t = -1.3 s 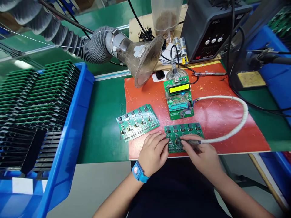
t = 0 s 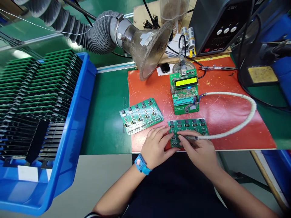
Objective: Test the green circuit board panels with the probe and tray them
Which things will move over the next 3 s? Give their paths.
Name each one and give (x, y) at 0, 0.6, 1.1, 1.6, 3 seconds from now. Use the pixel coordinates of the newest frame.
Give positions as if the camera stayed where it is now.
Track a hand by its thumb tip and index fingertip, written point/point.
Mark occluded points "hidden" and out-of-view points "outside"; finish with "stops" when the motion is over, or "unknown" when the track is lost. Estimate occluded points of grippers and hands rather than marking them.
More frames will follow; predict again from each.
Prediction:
left hand: (178, 149)/(174, 134) (178, 148)/(174, 134) (178, 149)/(174, 134) (168, 137)/(174, 131) (185, 123)/(184, 121)

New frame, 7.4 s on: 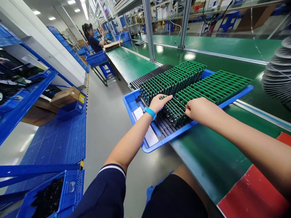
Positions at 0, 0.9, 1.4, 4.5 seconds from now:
left hand: (173, 95)/(169, 98) (168, 96)/(169, 99) (165, 92)/(162, 101) outside
right hand: (190, 110)/(190, 114) (182, 113)/(181, 119) (179, 115)/(178, 120) unknown

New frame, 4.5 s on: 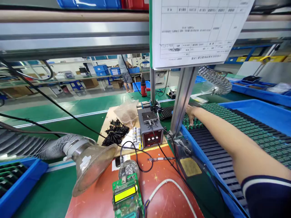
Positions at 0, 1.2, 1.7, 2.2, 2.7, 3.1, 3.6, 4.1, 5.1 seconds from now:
thick stack of green circuit board panels: (193, 121) outside outside outside outside outside outside outside outside
left hand: (102, 168)/(109, 137) outside outside outside outside outside outside outside outside
right hand: (183, 119)/(179, 109) outside outside unknown

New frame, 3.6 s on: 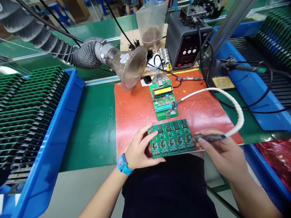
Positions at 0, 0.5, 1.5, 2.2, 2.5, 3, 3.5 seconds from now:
left hand: (164, 161)/(158, 132) (165, 162)/(159, 132) (164, 166)/(155, 144) (164, 165)/(156, 144) (165, 163)/(163, 144) (165, 164)/(158, 139) (165, 163)/(157, 136)

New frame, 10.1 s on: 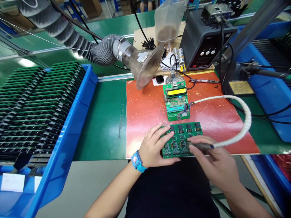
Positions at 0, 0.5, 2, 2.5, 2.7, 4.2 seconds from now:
test probe with white wrapped cable: (202, 146) (202, 146) (203, 146) (204, 147) (203, 146) (193, 148)
right hand: (192, 146)/(190, 142) (193, 146)/(191, 143) (193, 146)/(192, 142) (194, 146)/(192, 143) (194, 147)/(193, 143) (184, 147)/(182, 144)

